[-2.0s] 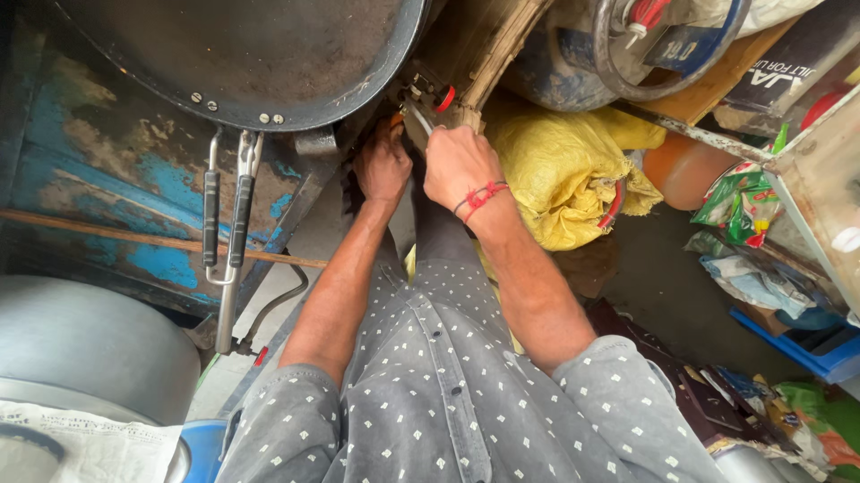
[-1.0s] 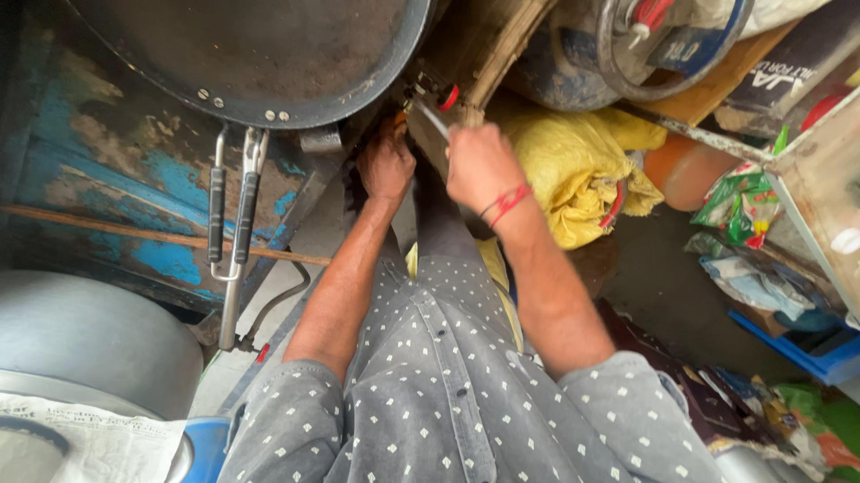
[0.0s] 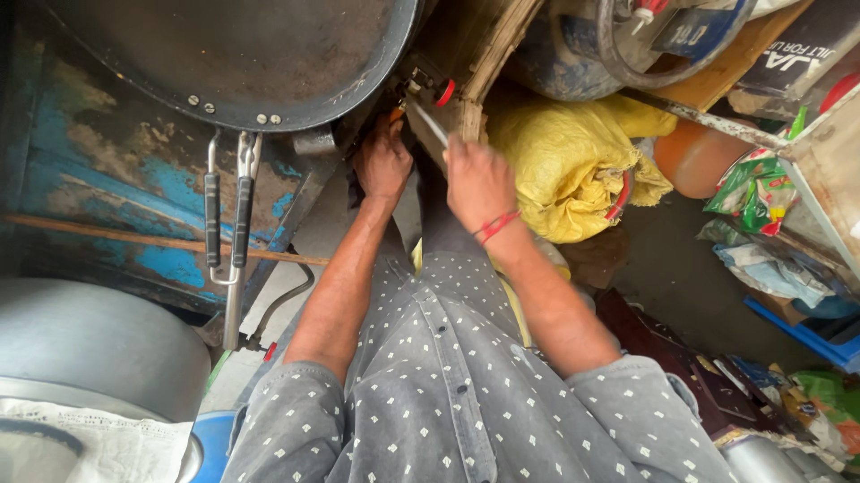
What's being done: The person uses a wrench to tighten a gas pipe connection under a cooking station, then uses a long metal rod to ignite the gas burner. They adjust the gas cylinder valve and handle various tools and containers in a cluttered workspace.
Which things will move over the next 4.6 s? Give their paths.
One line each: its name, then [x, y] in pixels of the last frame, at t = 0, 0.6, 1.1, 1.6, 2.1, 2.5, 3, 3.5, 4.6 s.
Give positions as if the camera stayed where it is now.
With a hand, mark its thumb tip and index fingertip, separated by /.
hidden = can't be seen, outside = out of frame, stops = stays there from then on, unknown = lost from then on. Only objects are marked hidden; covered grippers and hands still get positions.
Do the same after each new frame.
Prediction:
steel adjustable wrench: [434, 129] [412, 115] [420, 208] [457, 177] [430, 131] [426, 119] [437, 114] [433, 120] [454, 132]
right hand: [449, 154]/[456, 140] [410, 123]/[415, 93] [415, 220]/[412, 216] [474, 213]/[475, 186] [450, 168]/[453, 137] [448, 147]/[451, 133] [472, 147]/[470, 136] [458, 159]/[458, 139] [478, 164]/[470, 138]

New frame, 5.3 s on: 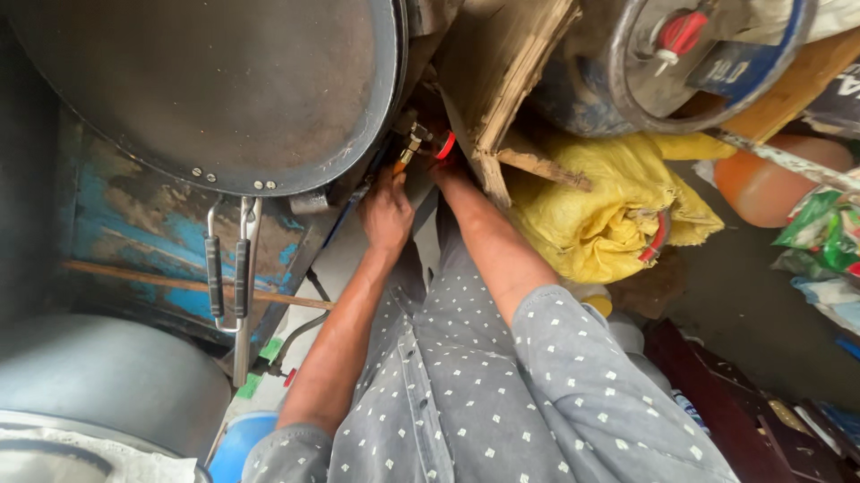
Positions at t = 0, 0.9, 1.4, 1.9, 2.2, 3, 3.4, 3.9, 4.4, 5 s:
steel adjustable wrench: [440, 193] [435, 201] [427, 193] [436, 190] [448, 164] [450, 204] [457, 214] [434, 205] [434, 192] [440, 189]
left hand: [400, 176]/[397, 169] [399, 180]/[398, 163] [400, 183]/[399, 162] [404, 183]/[402, 162] [403, 181]/[400, 161] [397, 178]/[391, 157] [385, 211]/[381, 193] [392, 249]/[379, 230] [413, 215]/[395, 192] [422, 161]/[421, 141]
right hand: [422, 140]/[418, 126] [451, 237]/[450, 203] [453, 239]/[448, 196] [455, 219]/[450, 194] [460, 192]/[458, 167] [451, 235]/[451, 226] [486, 252]/[479, 222] [468, 239]/[459, 215] [464, 224]/[463, 205] [423, 182]/[427, 178]

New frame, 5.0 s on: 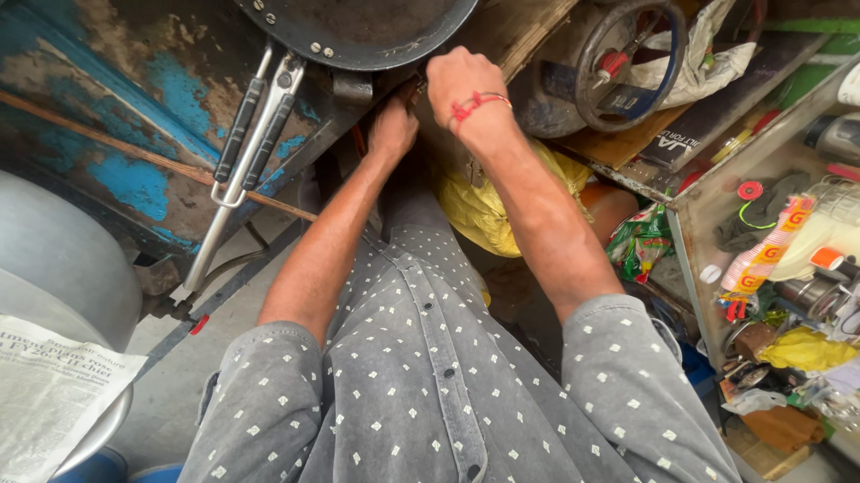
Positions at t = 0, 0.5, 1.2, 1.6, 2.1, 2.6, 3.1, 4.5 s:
steel adjustable wrench: [444, 110] [439, 117] [421, 138] [414, 147] [461, 120] [452, 107] [423, 79] [427, 103]
left hand: [415, 94]/[414, 77] [410, 98]/[411, 81] [406, 87]/[404, 73] [402, 91]/[400, 72] [395, 107]/[392, 94] [388, 146]/[381, 129] [395, 143]/[381, 120] [386, 123]/[387, 97]
right hand: [448, 86]/[448, 86] [454, 146]/[457, 144] [395, 97]/[398, 84] [409, 147]/[409, 140] [487, 173]/[480, 125] [476, 140]/[475, 110] [432, 99]/[435, 103] [435, 132]/[439, 110]

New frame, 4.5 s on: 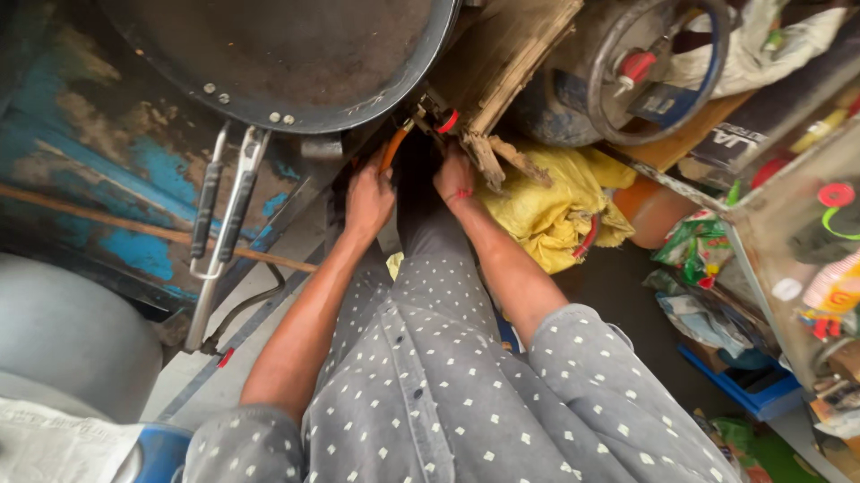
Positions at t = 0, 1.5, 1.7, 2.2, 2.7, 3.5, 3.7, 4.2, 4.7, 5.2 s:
steel adjustable wrench: [435, 137] [425, 171] [430, 170] [434, 165] [433, 169] [423, 169] [421, 169] [434, 180] [429, 161] [427, 161]
left hand: [383, 177]/[383, 149] [366, 210]/[354, 186] [369, 211]/[357, 185] [383, 190]/[370, 164] [390, 159]/[378, 137] [389, 148]/[382, 134] [389, 149]/[380, 133] [383, 160]/[376, 141] [376, 161]/[376, 142] [383, 153]/[382, 140]
right hand: [445, 166]/[448, 143] [439, 213]/[444, 183] [438, 211]/[444, 181] [443, 203]/[449, 177] [455, 192]/[456, 180] [417, 153]/[418, 135] [423, 196]/[424, 189] [443, 216]/[450, 184] [440, 206]/[441, 165] [443, 205]/[442, 170]

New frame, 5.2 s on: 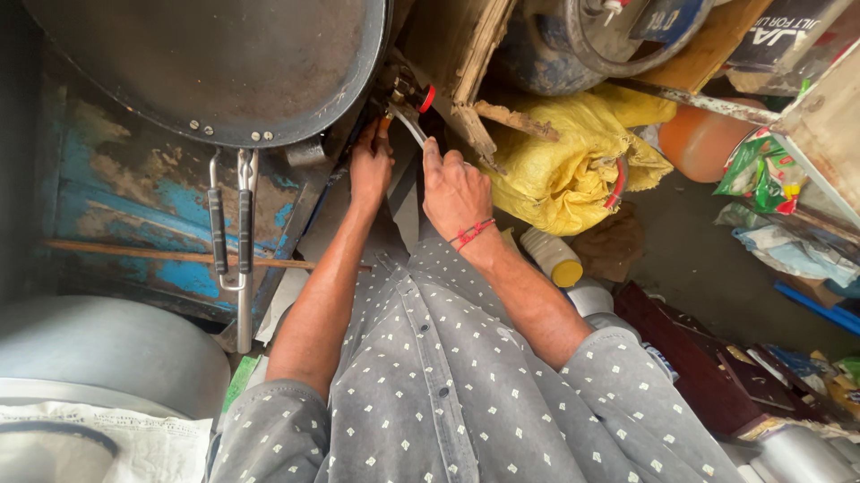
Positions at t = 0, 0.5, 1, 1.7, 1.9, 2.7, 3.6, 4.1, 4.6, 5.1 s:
steel adjustable wrench: [417, 133] [421, 135] [419, 131] [419, 128] [424, 131] [433, 139] [456, 150] [762, 194] outside outside
left hand: [385, 134]/[382, 120] [387, 115]/[386, 106] [388, 121]/[394, 110] [389, 119]/[389, 99] [392, 117]/[387, 95] [388, 126]/[386, 99] [394, 117]/[394, 98] [465, 161]/[462, 130] [518, 198]/[514, 179] [624, 74]/[626, 51]
right hand: [444, 174]/[434, 138] [448, 179]/[435, 145] [436, 159]/[439, 133] [438, 158]/[440, 129] [441, 160]/[442, 133] [440, 160]/[443, 140] [461, 176]/[462, 157] [727, 216]/[729, 214] [840, 141]/outside [678, 13]/outside

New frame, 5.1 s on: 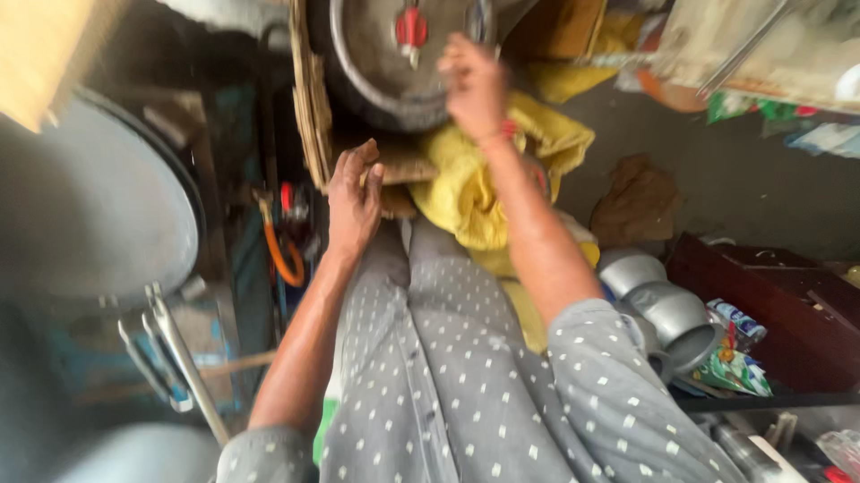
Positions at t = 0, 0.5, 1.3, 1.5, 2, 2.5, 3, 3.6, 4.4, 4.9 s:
red gas regulator: [411, 30] [416, 33] [422, 48] [423, 50] [424, 44] [476, 0] hidden hidden hidden hidden
left hand: [378, 165]/[372, 144] [397, 80]/[390, 52] [426, 32]/[412, 35] [430, 46]/[413, 44] [430, 26]/[416, 34] [478, 13]/[468, 2] [387, 197]/[384, 179] [338, 368]/[332, 348] outside outside
right hand: [444, 63]/[449, 37] [420, 58]/[428, 25] [410, 63]/[409, 47] [411, 65]/[414, 42] [443, 48]/[442, 33] outside [494, 43]/[493, 33] [415, 208]/[407, 203] [331, 376]/[326, 368] [132, 468]/[156, 438]

